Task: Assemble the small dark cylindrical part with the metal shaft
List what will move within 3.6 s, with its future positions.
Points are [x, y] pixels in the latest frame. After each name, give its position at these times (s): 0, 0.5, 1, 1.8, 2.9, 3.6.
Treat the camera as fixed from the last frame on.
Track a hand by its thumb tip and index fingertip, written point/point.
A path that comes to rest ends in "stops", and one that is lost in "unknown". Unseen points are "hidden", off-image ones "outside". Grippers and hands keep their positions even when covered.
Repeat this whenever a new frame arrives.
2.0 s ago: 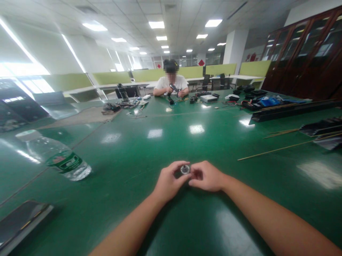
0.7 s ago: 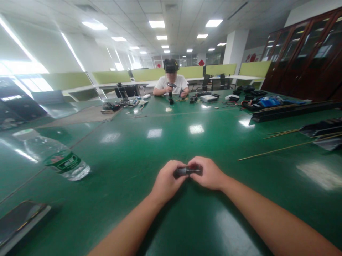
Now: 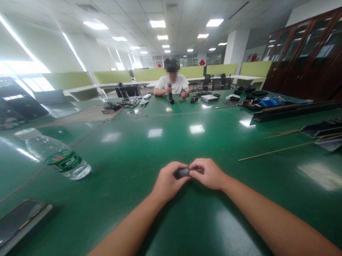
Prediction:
small dark cylindrical part with metal shaft: [183, 173] [182, 173] [182, 173] [180, 171] [177, 169] [176, 168]
left hand: [188, 177]/[187, 169] [188, 176]/[187, 169] [187, 176]/[186, 169] [185, 175]/[184, 168] [181, 173]/[181, 164] [180, 172]/[180, 164]

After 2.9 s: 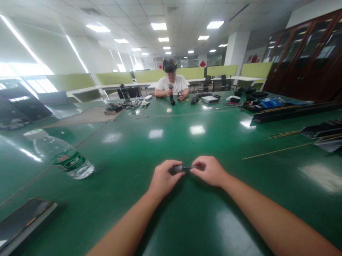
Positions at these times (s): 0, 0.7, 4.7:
right hand: [192, 171]/[192, 170] [193, 170]/[193, 169] [204, 178]/[210, 180]

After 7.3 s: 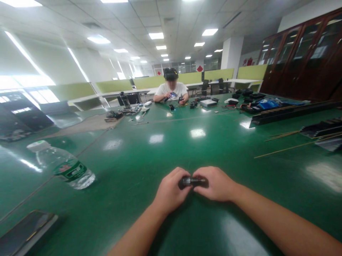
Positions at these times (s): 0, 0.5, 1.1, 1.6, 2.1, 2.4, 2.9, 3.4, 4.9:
small dark cylindrical part with metal shaft: [187, 182] [184, 173] [183, 172] [184, 174] [183, 173] [186, 178] [187, 179] stops
left hand: [188, 185]/[191, 181] [189, 177]/[188, 170] [189, 177]/[187, 168] [190, 178]/[186, 170] [189, 177]/[185, 171] [192, 183]/[189, 175] [191, 184]/[192, 176] stops
right hand: [197, 190]/[195, 183] [198, 186]/[192, 164] [199, 186]/[191, 166] [200, 187]/[189, 170] [200, 184]/[192, 165] [200, 183]/[192, 168] [198, 189]/[193, 179] [196, 181]/[193, 183] [199, 183]/[196, 182]

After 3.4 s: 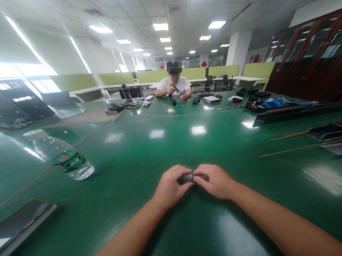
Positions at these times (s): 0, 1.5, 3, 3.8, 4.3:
left hand: [192, 182]/[193, 175] [193, 182]/[192, 174] [189, 180]/[189, 172] [188, 179]/[188, 171] [187, 179]/[187, 170]
right hand: [195, 179]/[193, 180] [199, 180]/[195, 179] [199, 177]/[198, 176] stops

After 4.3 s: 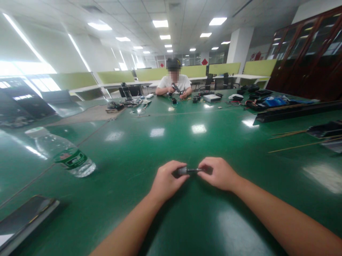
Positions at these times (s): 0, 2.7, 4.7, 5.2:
small dark cylindrical part with metal shaft: [182, 171] outside outside [98, 202]
left hand: [187, 176]/[187, 167] [152, 204]/[157, 194] unknown
right hand: [201, 173]/[200, 172] [199, 175]/[198, 173] [199, 183]/[198, 177] [199, 183]/[198, 177]

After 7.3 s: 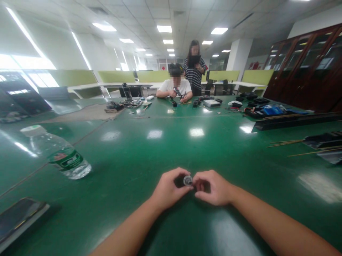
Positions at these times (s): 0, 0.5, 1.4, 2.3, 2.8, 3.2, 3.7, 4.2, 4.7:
left hand: [191, 187]/[190, 177] [190, 186]/[189, 177] [186, 180]/[189, 173] [188, 185]/[193, 175] [187, 182]/[188, 171] [188, 181]/[189, 172] [189, 183]/[188, 171] stops
right hand: [197, 197]/[195, 191] [193, 193]/[192, 188] [192, 190]/[194, 186] [194, 189]/[195, 189] [192, 191]/[193, 187] [193, 188]/[193, 183] [196, 184]/[193, 172] [195, 180]/[193, 181] [196, 181]/[193, 179]

